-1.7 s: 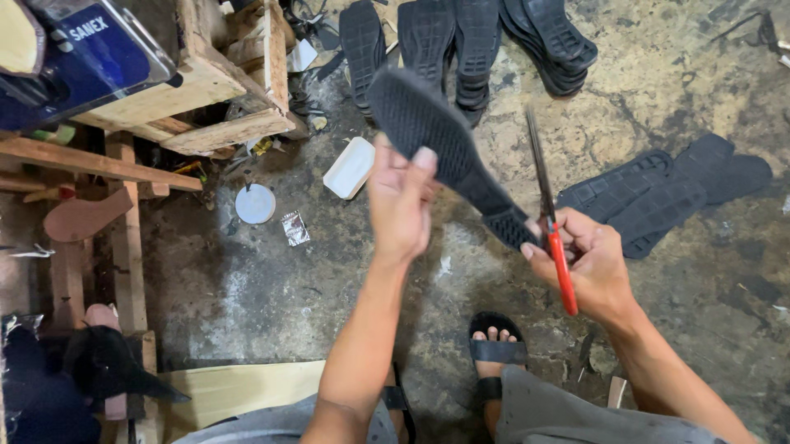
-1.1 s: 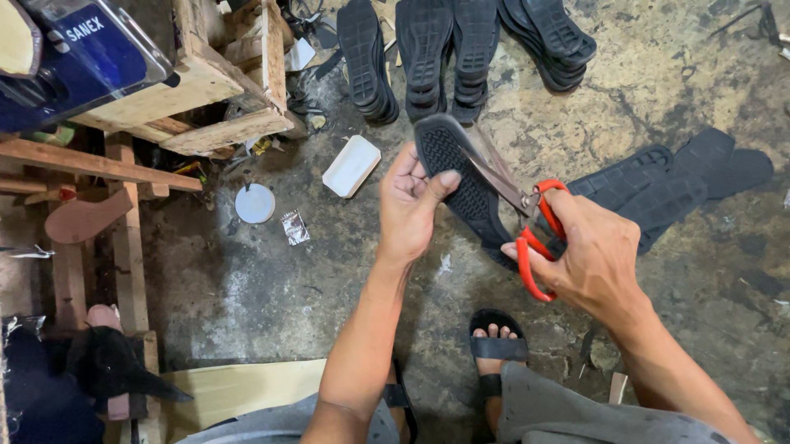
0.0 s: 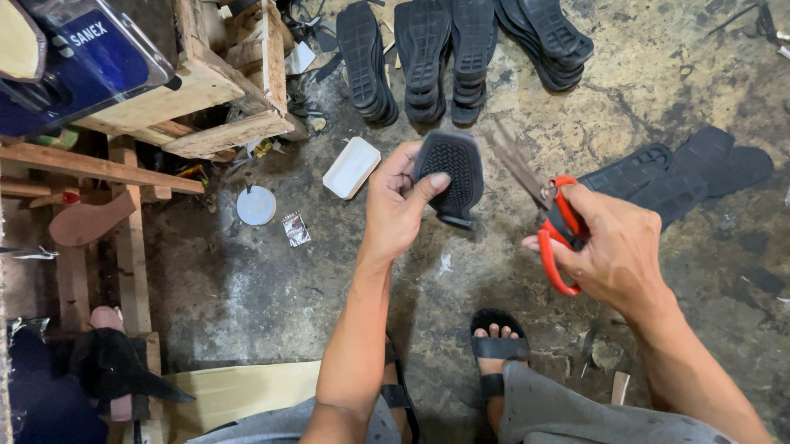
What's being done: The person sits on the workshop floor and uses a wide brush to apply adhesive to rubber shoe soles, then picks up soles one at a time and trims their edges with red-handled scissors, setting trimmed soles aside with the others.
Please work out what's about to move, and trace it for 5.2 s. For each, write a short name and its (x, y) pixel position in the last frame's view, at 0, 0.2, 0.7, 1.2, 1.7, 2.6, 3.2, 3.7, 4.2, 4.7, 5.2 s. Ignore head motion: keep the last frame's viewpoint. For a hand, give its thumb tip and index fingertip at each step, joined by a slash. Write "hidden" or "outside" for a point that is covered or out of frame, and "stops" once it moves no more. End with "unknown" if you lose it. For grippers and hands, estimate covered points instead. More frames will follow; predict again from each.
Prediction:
red-handled scissors: (547, 200) (544, 198) (529, 200) (527, 197) (526, 198) (553, 203) (532, 217) (532, 217) (537, 214) stops
black rubber shoe sole: (449, 176) (454, 187) (459, 195) (459, 192) (457, 190) (439, 187) (435, 187) (436, 188) (435, 185) stops
left hand: (445, 175)/(445, 151) (452, 183)/(451, 163) (456, 192)/(458, 169) (457, 189)/(459, 168) (453, 190)/(455, 169) (430, 190)/(435, 172) (428, 192)/(436, 174) (427, 192)/(433, 175) (430, 188)/(429, 170) (419, 191)/(424, 176) (416, 189)/(422, 172)
right hand: (524, 241)/(563, 209) (527, 242)/(568, 200) (509, 247)/(552, 205) (506, 244)/(547, 198) (508, 244)/(549, 202) (544, 247)/(581, 218) (538, 262)/(564, 220) (539, 260)/(569, 221) (525, 258)/(558, 221) (534, 260)/(568, 218) (544, 259)/(574, 220)

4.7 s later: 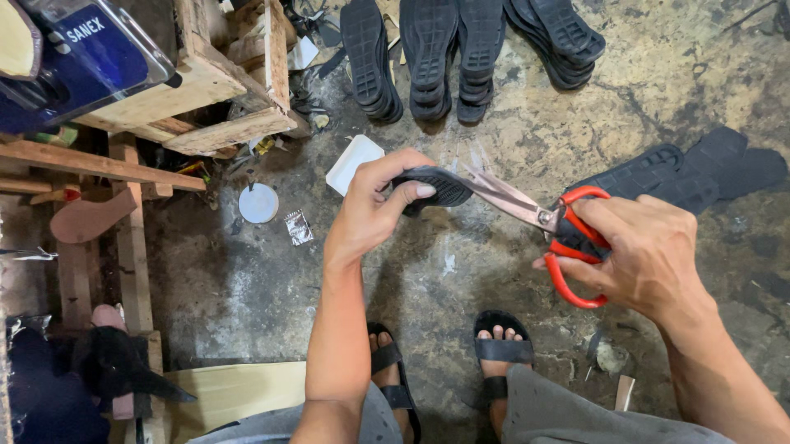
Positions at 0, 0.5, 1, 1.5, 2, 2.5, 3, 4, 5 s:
red-handled scissors: (548, 220) (547, 218) (592, 180) (544, 215) (518, 209) (524, 217) (521, 219) (522, 226) (524, 217)
black rubber shoe sole: (437, 189) (435, 187) (426, 162) (389, 131) (386, 134) (382, 130) (375, 127) (366, 122) (393, 137)
left hand: (424, 192)/(430, 177) (421, 190)/(427, 174) (418, 156)/(408, 139) (423, 158)/(383, 110) (437, 173)/(386, 125) (433, 172)/(379, 122) (430, 169)/(379, 117) (413, 173)/(390, 132) (440, 175)/(399, 116)
right hand: (542, 263)/(578, 221) (552, 262)/(584, 223) (569, 216)/(595, 197) (524, 250)/(533, 215) (493, 262)/(540, 207) (508, 258)/(549, 233) (512, 263)/(545, 227) (509, 271)/(549, 240) (509, 260)/(548, 229)

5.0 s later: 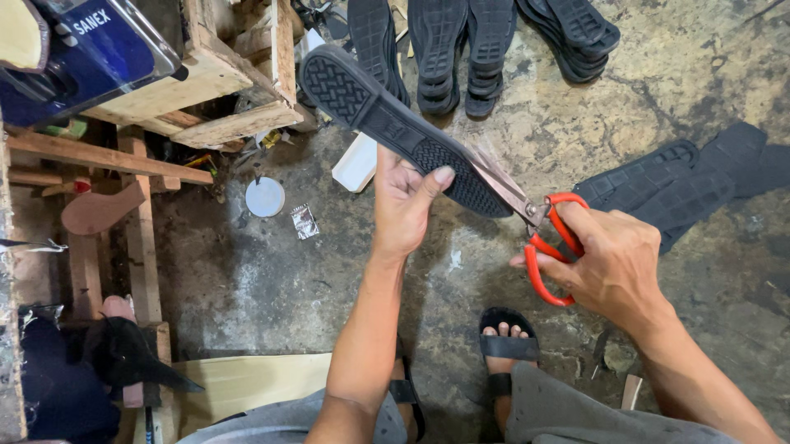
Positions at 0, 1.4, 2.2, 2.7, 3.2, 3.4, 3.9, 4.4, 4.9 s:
red-handled scissors: (533, 215) (681, 188) (530, 243) (533, 241) (542, 227) (544, 228) (530, 211) (531, 216) (538, 221)
black rubber shoe sole: (401, 132) (470, 247) stops
black rubber shoe sole: (680, 205) (628, 210) (414, 141) (433, 153) (449, 151) (448, 151) (477, 172) (478, 174) (470, 176)
left hand: (448, 171)/(408, 111) (550, 236)/(560, 213) (427, 162)/(414, 136) (446, 172)/(437, 153) (448, 172)/(431, 140) (437, 166)/(416, 133) (467, 182)/(445, 137) (465, 182)/(445, 138) (447, 174)/(442, 145)
right hand: (518, 258)/(559, 227) (633, 234)/(649, 220) (522, 282)/(551, 258) (520, 266)/(556, 256) (531, 257)/(557, 249) (526, 264)/(556, 242) (500, 260)/(546, 214) (504, 263)/(546, 221) (519, 261)/(551, 235)

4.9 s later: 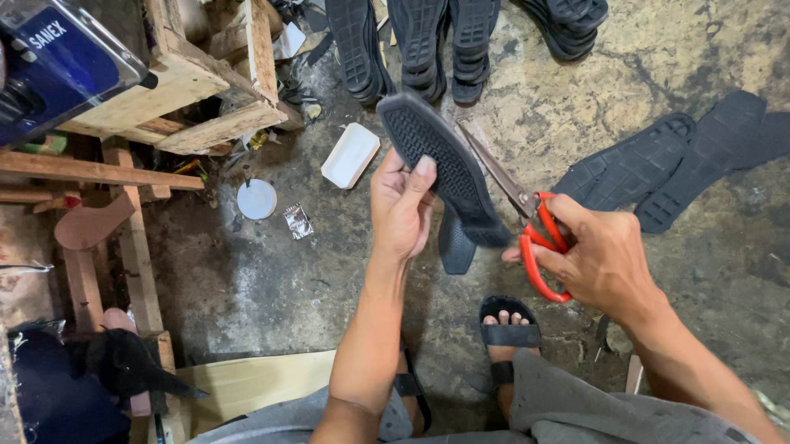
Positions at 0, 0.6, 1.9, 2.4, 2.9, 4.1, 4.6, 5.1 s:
red-handled scissors: (530, 206) (520, 195) (547, 197) (545, 203) (587, 171) (522, 201) (544, 201) (520, 217)
black rubber shoe sole: (444, 168) (459, 176) (452, 176) (448, 187) (415, 147) (375, 121) (377, 118) (368, 120)
left hand: (433, 163)/(426, 133) (448, 174)/(439, 137) (447, 177)/(448, 156) (441, 191)/(447, 167) (406, 145)/(393, 129) (434, 166)/(390, 117) (425, 164)/(385, 116) (417, 163)/(376, 116)
right hand: (512, 248)/(543, 219) (493, 247)/(543, 208) (533, 249)/(575, 202) (546, 256)/(585, 216) (565, 214)/(592, 196) (513, 247)/(545, 205) (526, 245)/(563, 223) (507, 268)/(547, 227)

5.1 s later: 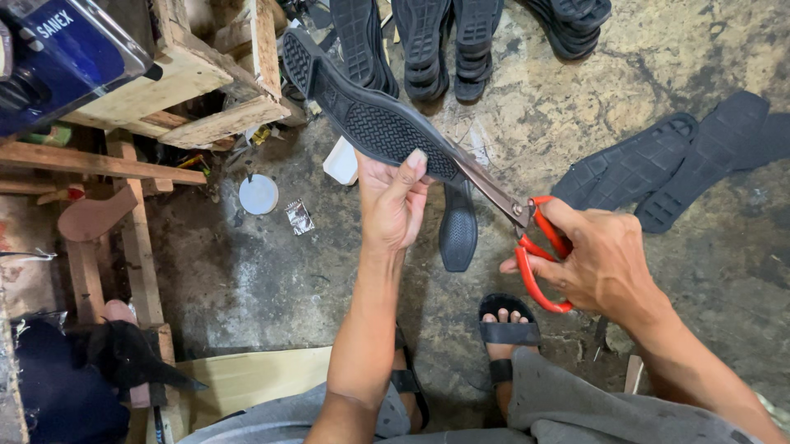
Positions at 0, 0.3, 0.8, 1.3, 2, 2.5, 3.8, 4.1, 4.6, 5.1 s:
red-handled scissors: (521, 213) (523, 211) (517, 206) (499, 212) (503, 208) (504, 210) (530, 210) (516, 213) (513, 218) (512, 225)
black rubber shoe sole: (370, 115) (361, 110) (408, 140) (409, 149) (401, 145) (399, 145) (382, 129) (387, 129) (380, 131) (409, 144)
left hand: (419, 158)/(379, 111) (415, 158)/(373, 108) (406, 153)/(412, 137) (421, 162)/(428, 146) (420, 161)/(429, 144) (421, 162)/(426, 146) (397, 151)/(368, 112) (406, 155)/(378, 115) (400, 154)/(375, 116) (419, 159)/(408, 127)
right hand: (507, 265)/(547, 224) (518, 259)/(551, 223) (495, 254)/(536, 222) (494, 252)/(527, 225) (483, 257)/(528, 225) (486, 261)/(530, 226) (513, 261)/(547, 216) (500, 262)/(539, 222) (504, 264)/(543, 233) (510, 268)/(539, 247)

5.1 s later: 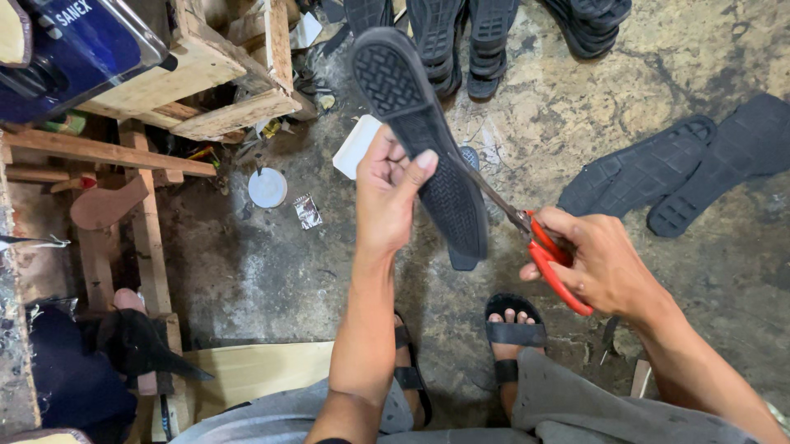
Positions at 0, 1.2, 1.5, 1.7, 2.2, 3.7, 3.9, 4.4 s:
red-handled scissors: (523, 224) (541, 207) (554, 206) (551, 226) (526, 191) (535, 213) (540, 216) (597, 174)
black rubber shoe sole: (422, 141) (471, 179) (469, 180) (481, 174) (471, 181) (430, 171) (426, 170) (396, 55)
left hand: (432, 156)/(422, 123) (471, 171)/(465, 133) (467, 170)/(459, 136) (460, 168)/(456, 138) (455, 165)/(451, 135) (434, 186)/(453, 138) (423, 187)/(444, 150) (388, 140)/(362, 114)
right hand: (521, 268)/(551, 247) (530, 237)/(550, 231) (540, 240)/(535, 230) (531, 264)/(522, 235) (506, 246)/(545, 185) (529, 261)/(578, 229) (546, 264)/(586, 234) (568, 212)/(593, 203)

